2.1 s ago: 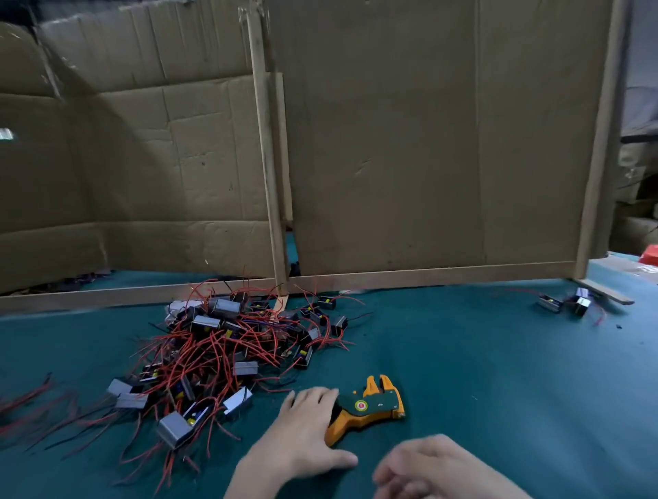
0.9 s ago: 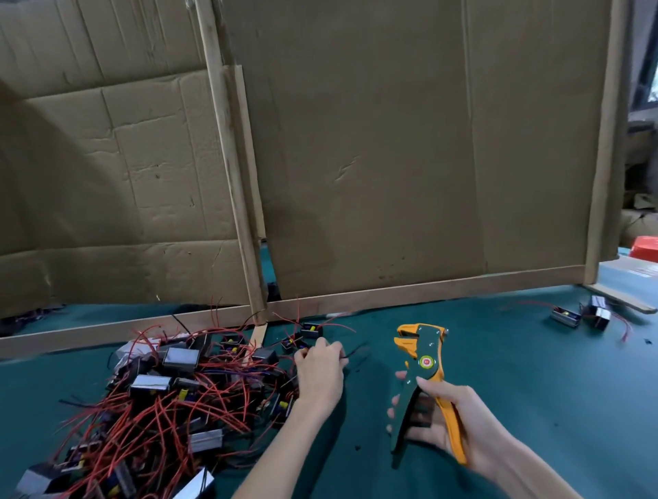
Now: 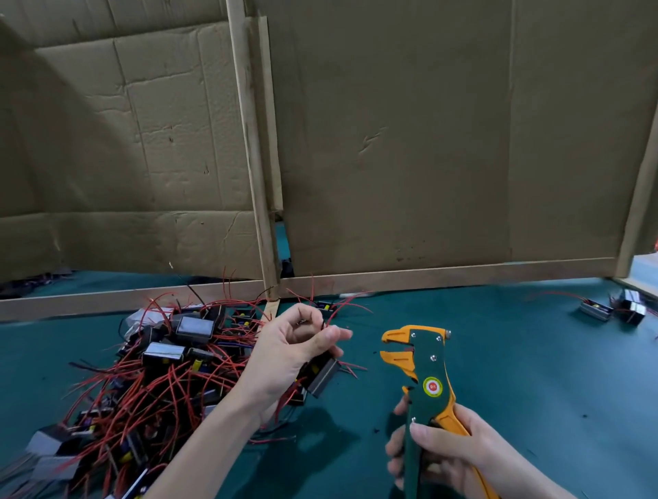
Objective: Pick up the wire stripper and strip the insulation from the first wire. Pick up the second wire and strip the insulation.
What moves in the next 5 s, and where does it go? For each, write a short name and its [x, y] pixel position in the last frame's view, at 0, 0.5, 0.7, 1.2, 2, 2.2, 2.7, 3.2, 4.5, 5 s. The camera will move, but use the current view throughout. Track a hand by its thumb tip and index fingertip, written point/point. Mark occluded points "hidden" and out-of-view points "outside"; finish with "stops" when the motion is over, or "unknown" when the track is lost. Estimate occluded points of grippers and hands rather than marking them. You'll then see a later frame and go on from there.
green and orange wire stripper: [432, 401] [435, 406] [436, 410] [437, 412] [454, 402] [444, 411] [438, 421] [439, 422] [512, 366] [516, 364]
small black module with wires: [321, 376] [315, 383] [323, 388] [333, 398] [331, 401] [327, 395] [333, 404] [335, 406] hidden hidden
left hand: [336, 332]/[319, 329] [349, 333]/[355, 337] [362, 341]/[360, 346] [375, 354]/[374, 363] [351, 341]/[361, 363] [358, 356]/[369, 355] [372, 358]/[377, 366] [372, 359]/[378, 368] [354, 311]/[346, 290] [348, 336]/[354, 334]
right hand: [411, 461]/[389, 426] [406, 473]/[391, 426] [414, 492]/[391, 429] outside/[392, 434] [412, 447]/[404, 432] [408, 468]/[400, 447] [407, 493]/[398, 459] [404, 487]/[402, 460] [466, 370]/[467, 367] [470, 367]/[469, 363]

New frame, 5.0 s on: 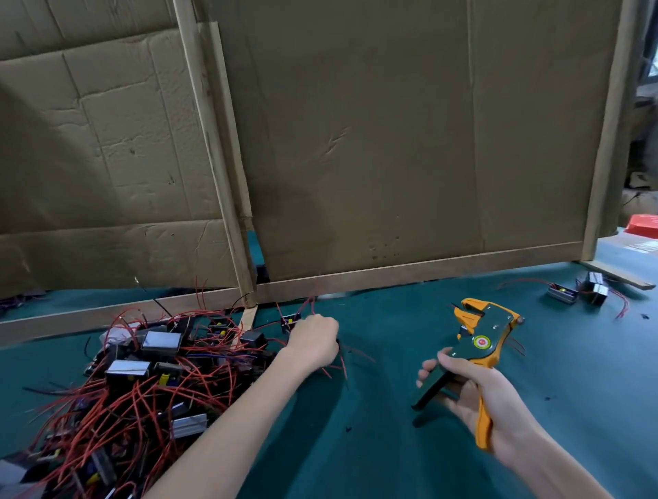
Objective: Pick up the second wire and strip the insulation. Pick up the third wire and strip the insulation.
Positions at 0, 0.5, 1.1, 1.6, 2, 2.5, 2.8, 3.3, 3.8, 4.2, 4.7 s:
green and orange wire stripper: [477, 354] [462, 362] [428, 380] [413, 400] [407, 408] [414, 401] [413, 398] [404, 409] [404, 413] [411, 410] [491, 353]
small black module with wires: hidden [344, 390] [326, 369] [311, 387] [308, 392] [320, 411] [312, 385] [307, 395] [305, 396] [311, 402] [453, 341]
left hand: [321, 337]/[328, 334] [353, 356]/[343, 352] [335, 339]/[334, 335] [350, 341]/[347, 349] [351, 349]/[347, 359] [337, 345]/[333, 360] [334, 339]/[351, 347] [348, 346]/[355, 359] [349, 348]/[353, 361] [350, 357]/[355, 371] [432, 304]/[439, 282]
right hand: [435, 359]/[434, 356] [422, 375]/[418, 369] [392, 416]/[387, 403] [378, 452]/[370, 432] [373, 460]/[370, 443] [367, 436]/[388, 448] [375, 442]/[372, 427] [369, 459]/[368, 445] [368, 464]/[375, 453] [362, 449]/[382, 458] [443, 355]/[441, 353]

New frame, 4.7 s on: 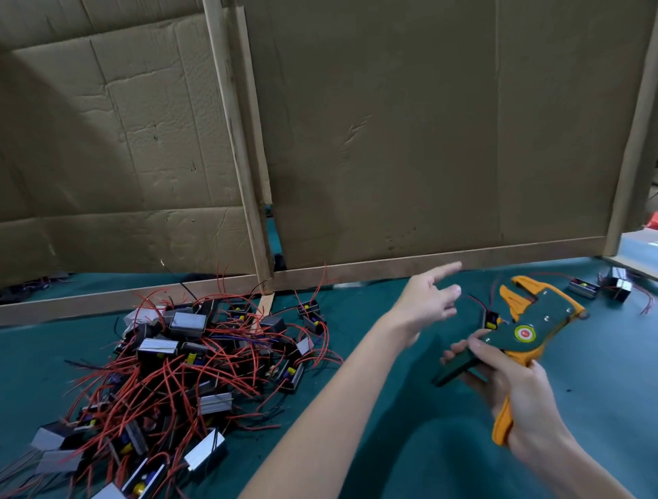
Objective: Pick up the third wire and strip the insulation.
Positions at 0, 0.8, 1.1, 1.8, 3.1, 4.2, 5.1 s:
green and orange wire stripper: [516, 342] [489, 353] [466, 364] [438, 384] [434, 390] [438, 391] [427, 395]
small black module with wires: [303, 347] [352, 347] [355, 346] [338, 363] [331, 383] [331, 393] [332, 398]
left hand: [454, 293]/[461, 272] [346, 327]/[346, 318] [354, 315]/[352, 318] [355, 314]/[351, 316] [368, 333]/[367, 339] [368, 343]/[365, 346] [368, 348]/[373, 350]
right hand: [466, 343]/[465, 341] [444, 360]/[442, 356] [423, 381]/[420, 374] [400, 420]/[395, 407] [403, 439]/[396, 421] [382, 431]/[424, 442] [398, 436]/[397, 432]

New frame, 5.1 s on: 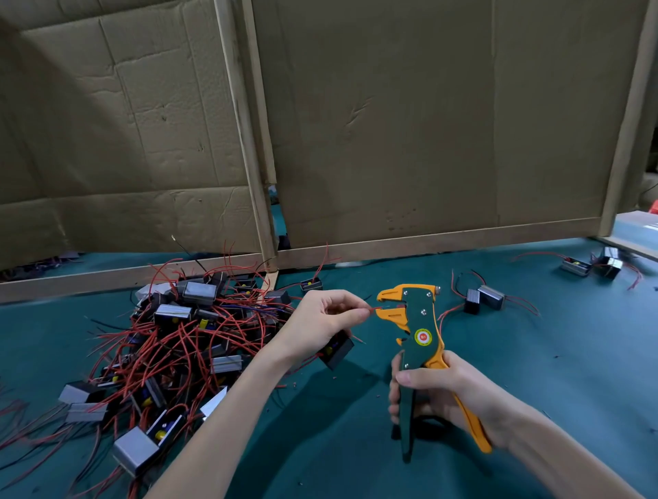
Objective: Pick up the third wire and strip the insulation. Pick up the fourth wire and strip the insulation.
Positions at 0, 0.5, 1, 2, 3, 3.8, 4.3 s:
green and orange wire stripper: [422, 351] [418, 351] [375, 330] [428, 317] [454, 305] [429, 317] [407, 332]
small black module with wires: [335, 350] [330, 348] [292, 331] [345, 328] [439, 291] stops
small black module with wires: [311, 284] [311, 284] [311, 284] [311, 284] hidden [305, 317] [297, 327]
left hand: [368, 313]/[373, 314] [369, 310]/[371, 316] [330, 292]/[331, 301] [360, 295]/[367, 295] [316, 280]/[314, 279] [327, 275]/[316, 280] [333, 287]/[335, 289]
right hand: [394, 386]/[394, 384] [392, 389]/[390, 386] [350, 363]/[351, 361] [381, 339]/[385, 331] [416, 313]/[416, 315] [392, 339]/[395, 332] [376, 359]/[372, 352]

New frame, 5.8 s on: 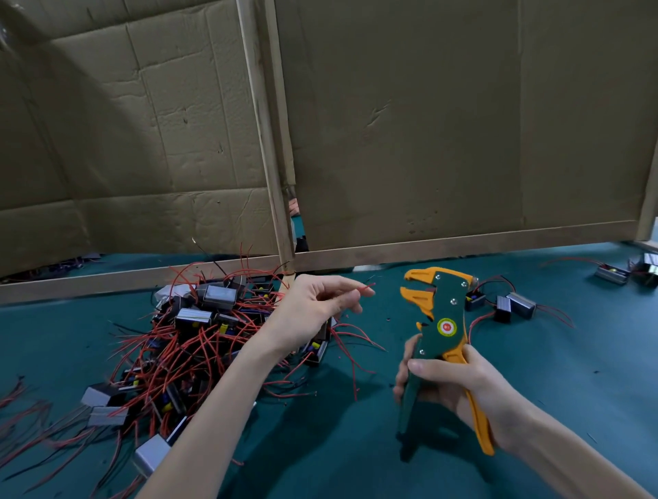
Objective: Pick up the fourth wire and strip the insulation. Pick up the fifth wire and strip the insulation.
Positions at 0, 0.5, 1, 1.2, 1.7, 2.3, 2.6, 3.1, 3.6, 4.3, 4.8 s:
green and orange wire stripper: [444, 341] [430, 353] [434, 354] [433, 347] [486, 325] [486, 311] [508, 304] [493, 316] [478, 322] [445, 347] [438, 353]
small black module with wires: [322, 331] [319, 342] [316, 352] [314, 354] [396, 341] [494, 326] [542, 318] stops
small black module with wires: hidden hidden hidden hidden [330, 322] [336, 315] [346, 281] [343, 354] [351, 351] [359, 332] [356, 326]
left hand: [359, 293]/[372, 292] [373, 305]/[375, 307] [366, 311]/[376, 312] [355, 299]/[361, 303] [410, 305]/[444, 280] [332, 309]/[323, 304] [344, 284]/[340, 278] [339, 323]/[369, 313] [352, 315]/[352, 313] [383, 287]/[386, 292] [384, 305]/[387, 307]
right hand: [405, 374]/[399, 362] [399, 396]/[394, 383] [383, 381]/[415, 396] [389, 380]/[392, 373] [439, 332]/[433, 328] [452, 314]/[450, 317] [471, 301]/[461, 303] [456, 316]/[449, 324] [439, 328]/[433, 333] [409, 375]/[406, 371] [402, 384]/[404, 383]

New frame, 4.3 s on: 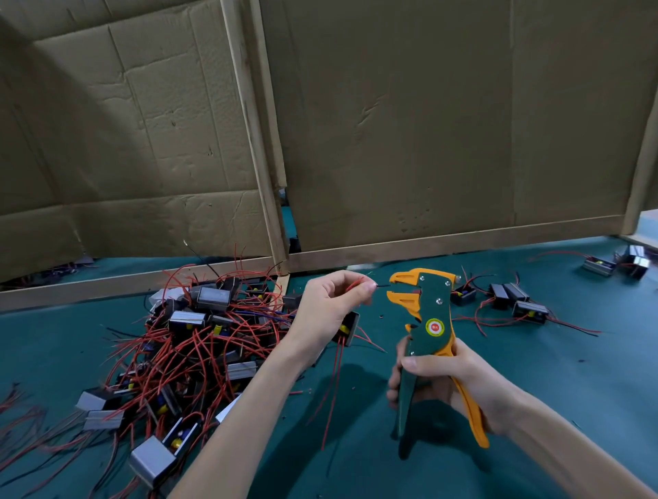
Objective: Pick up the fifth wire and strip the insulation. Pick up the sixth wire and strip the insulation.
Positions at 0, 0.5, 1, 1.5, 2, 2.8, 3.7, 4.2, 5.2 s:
green and orange wire stripper: [433, 341] [427, 347] [396, 342] [394, 351] [398, 355] [389, 351] [393, 360] [392, 364] [437, 357]
small black module with wires: [345, 328] [342, 330] [317, 336] [316, 344] [322, 353] hidden [315, 370] [313, 375] [498, 256]
left hand: [373, 284]/[376, 289] [375, 302]/[377, 304] [348, 312]/[351, 318] [344, 323]/[346, 326] [337, 312]/[340, 319] [321, 337]/[336, 323] [334, 334]/[338, 336] [335, 339]/[341, 342] [449, 259]/[457, 231]
right hand: [399, 369]/[396, 366] [392, 378]/[394, 377] [366, 374]/[372, 375] [362, 381]/[369, 384] [358, 380]/[375, 387] [367, 380]/[368, 377] [377, 403]/[375, 384] [365, 411]/[374, 408] [393, 355]/[384, 352]

